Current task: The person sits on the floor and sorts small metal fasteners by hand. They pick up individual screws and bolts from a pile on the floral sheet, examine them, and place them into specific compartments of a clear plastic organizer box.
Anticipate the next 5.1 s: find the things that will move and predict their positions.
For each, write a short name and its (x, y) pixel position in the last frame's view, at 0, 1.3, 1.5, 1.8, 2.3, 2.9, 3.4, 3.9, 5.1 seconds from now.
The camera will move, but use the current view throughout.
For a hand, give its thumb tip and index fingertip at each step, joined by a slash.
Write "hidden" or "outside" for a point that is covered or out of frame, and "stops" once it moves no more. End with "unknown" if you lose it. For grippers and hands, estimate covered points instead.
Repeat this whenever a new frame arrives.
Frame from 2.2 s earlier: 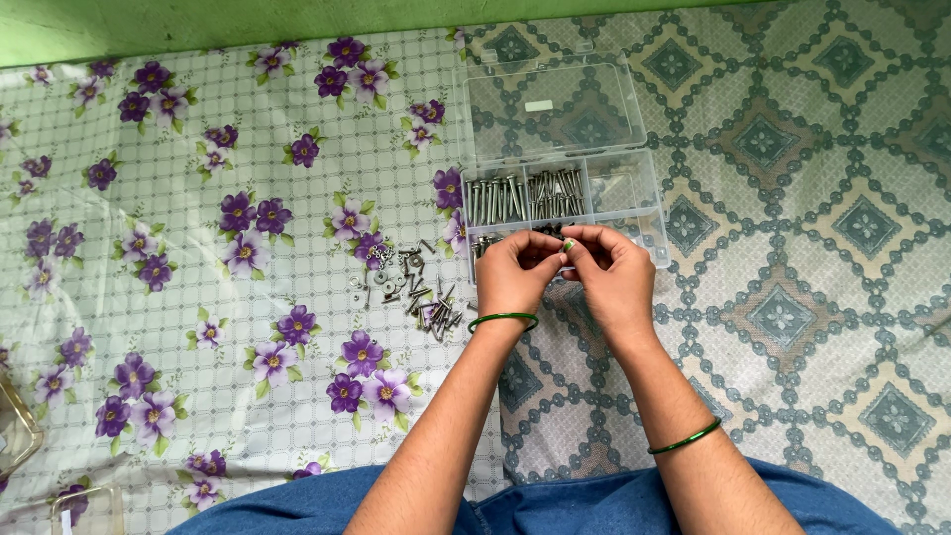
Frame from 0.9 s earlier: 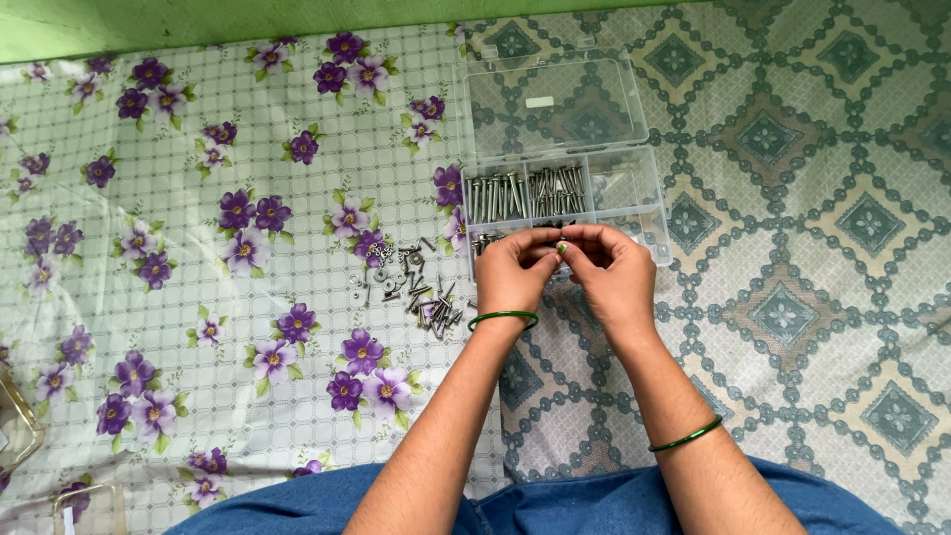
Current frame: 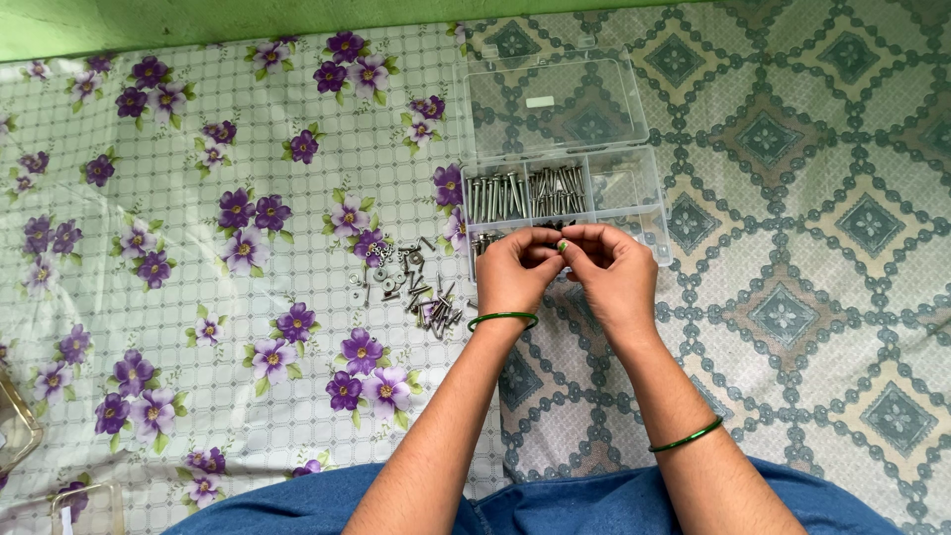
long silver bolt: (553, 247) (568, 178) (572, 172) hidden hidden hidden hidden hidden hidden
long silver bolt: hidden hidden hidden hidden hidden hidden (485, 325) (470, 308) (547, 236)
left hand: (562, 255)/(558, 236) (573, 186)/(566, 172) (573, 181)/(567, 166) (563, 190)/(558, 184) (554, 193)/(553, 190) (505, 209)/(504, 188) (431, 283)/(425, 266) (447, 288)/(445, 279) (547, 234)/(542, 227)
right hand: (567, 244)/(565, 233) (585, 170)/(585, 161) (582, 169)/(586, 160) (579, 190)/(579, 179) (583, 202)/(573, 191) (559, 196)/(556, 184) (474, 289)/(476, 280) (475, 310)/(487, 313) (546, 248)/(543, 239)

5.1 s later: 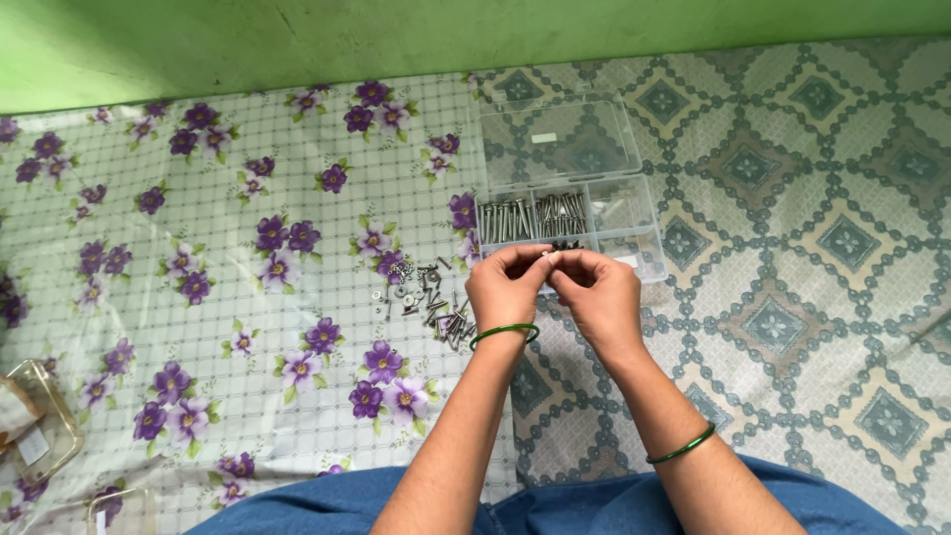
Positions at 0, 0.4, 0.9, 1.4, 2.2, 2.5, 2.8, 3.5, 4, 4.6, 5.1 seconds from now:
long silver bolt: (553, 259) (554, 257) (554, 257) (556, 259) (573, 266) (572, 266) (568, 266) (569, 266) (575, 267) (568, 266) (566, 267)

